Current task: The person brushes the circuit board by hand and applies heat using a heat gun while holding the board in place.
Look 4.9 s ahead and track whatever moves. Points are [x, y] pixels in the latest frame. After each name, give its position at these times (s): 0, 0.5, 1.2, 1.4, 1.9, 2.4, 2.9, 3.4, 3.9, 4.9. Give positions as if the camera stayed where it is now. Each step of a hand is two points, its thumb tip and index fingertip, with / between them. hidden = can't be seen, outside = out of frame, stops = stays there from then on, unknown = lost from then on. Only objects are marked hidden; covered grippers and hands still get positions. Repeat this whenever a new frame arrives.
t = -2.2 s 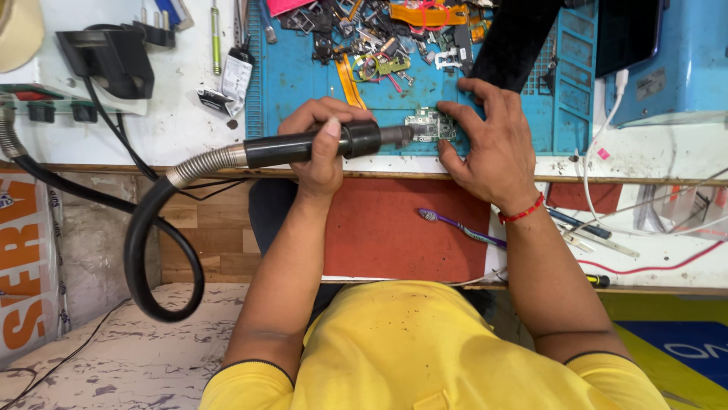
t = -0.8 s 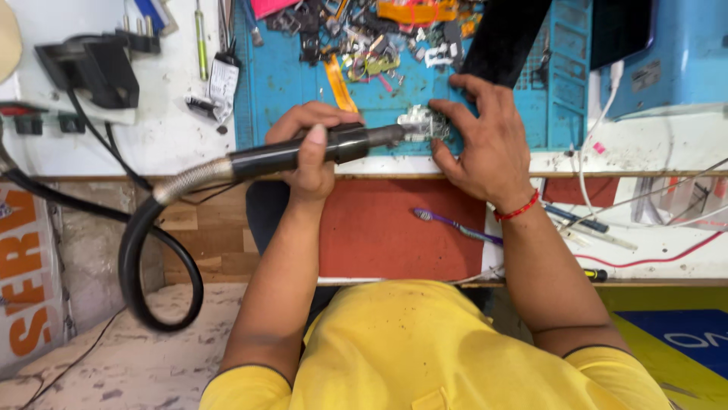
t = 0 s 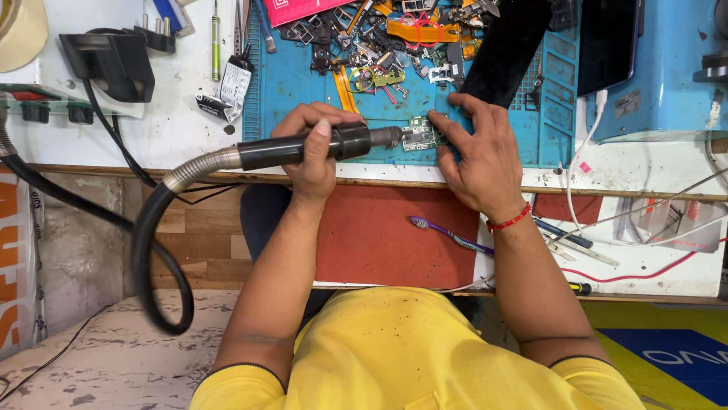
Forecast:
left hand: [323, 124]/[335, 128] [327, 127]/[339, 132] [332, 126]/[341, 130] [324, 124]/[336, 125] [338, 129]/[344, 132] [338, 134]/[344, 135] [336, 136]/[344, 136] [327, 130]/[339, 130] [318, 123]/[330, 121] [337, 130]/[343, 131]

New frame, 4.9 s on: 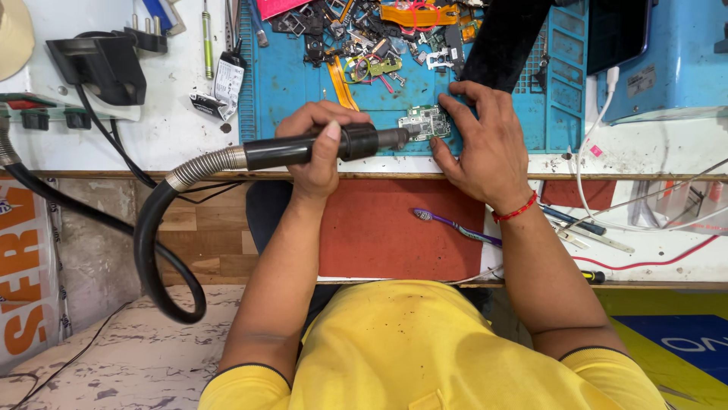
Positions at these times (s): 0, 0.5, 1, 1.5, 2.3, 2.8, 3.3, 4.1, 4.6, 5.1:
left hand: [335, 126]/[342, 126] [331, 121]/[339, 124] [322, 113]/[331, 118] [324, 115]/[335, 119] [331, 124]/[341, 126] [318, 119]/[330, 119] [325, 117]/[335, 120] [327, 123]/[337, 124] [321, 121]/[333, 122] [321, 118]/[334, 121]

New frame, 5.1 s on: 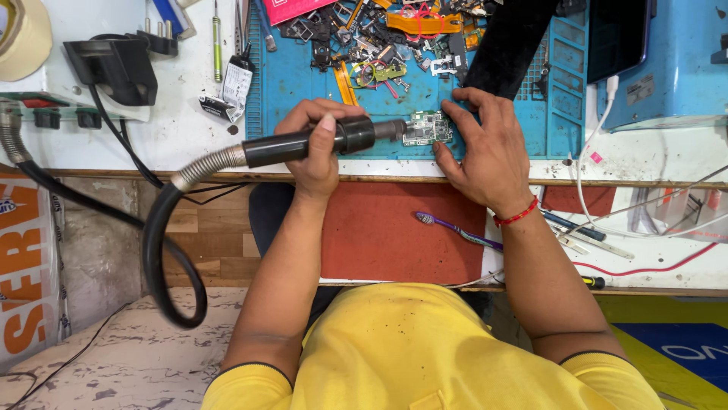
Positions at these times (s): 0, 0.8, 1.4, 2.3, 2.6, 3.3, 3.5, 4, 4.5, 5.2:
left hand: [328, 118]/[340, 122] [333, 123]/[343, 127] [327, 116]/[339, 122] [321, 113]/[334, 116] [336, 120]/[346, 121] [336, 124]/[343, 126] [336, 122]/[344, 122] [341, 126]/[348, 129] [327, 121]/[339, 125] [326, 117]/[338, 121]

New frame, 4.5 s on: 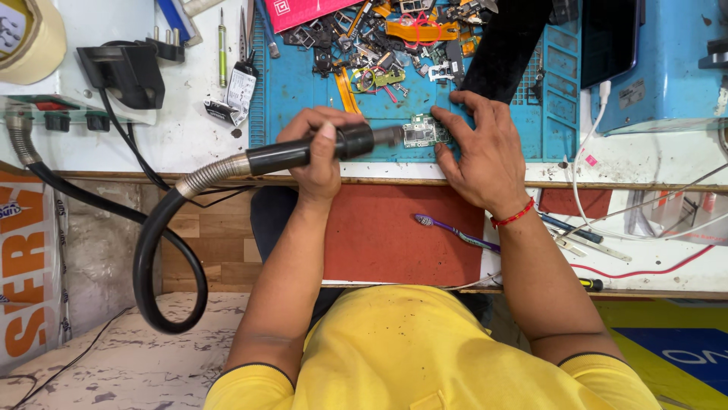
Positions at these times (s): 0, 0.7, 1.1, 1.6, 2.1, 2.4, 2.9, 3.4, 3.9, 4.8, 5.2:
left hand: [326, 125]/[338, 129] [325, 121]/[336, 125] [326, 119]/[336, 123] [320, 119]/[332, 123] [325, 123]/[338, 129] [339, 132]/[347, 132] [331, 126]/[340, 129] [320, 120]/[332, 123] [319, 123]/[332, 124] [322, 123]/[334, 127] [328, 127]/[339, 131]

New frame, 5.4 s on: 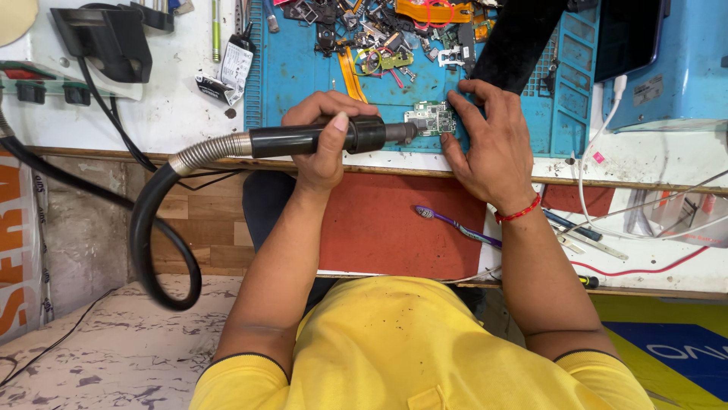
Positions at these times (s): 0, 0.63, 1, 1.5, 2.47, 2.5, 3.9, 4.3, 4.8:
black heat gun with hose: [320, 138] [319, 135] [306, 130] [312, 132] [320, 135] stops
left hand: [341, 119]/[351, 118] [335, 108]/[345, 111] [319, 103]/[332, 105] [332, 105]/[344, 112] [336, 109]/[344, 113] [339, 112]/[346, 115] [339, 111]/[350, 114] [337, 112]/[349, 111] [348, 112]/[357, 118]

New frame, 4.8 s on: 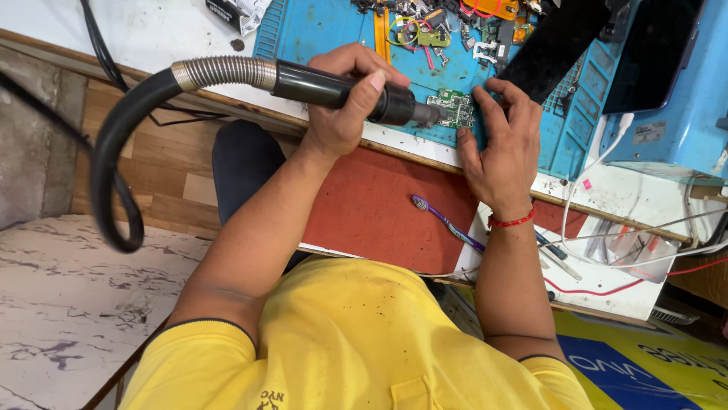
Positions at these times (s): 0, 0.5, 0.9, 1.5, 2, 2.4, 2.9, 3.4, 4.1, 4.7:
black heat gun with hose: [346, 93] [341, 91] [345, 96] [335, 86] [334, 84] [335, 84] [341, 89] [344, 93] [343, 98] [334, 89]
left hand: [382, 76]/[383, 87] [373, 69]/[381, 74] [379, 76]/[379, 87] [359, 61]/[370, 69] [362, 56]/[367, 69] [361, 53]/[365, 61] [372, 66]/[376, 71] [377, 72]/[378, 77] [378, 79]/[377, 84] [362, 61]/[363, 70]

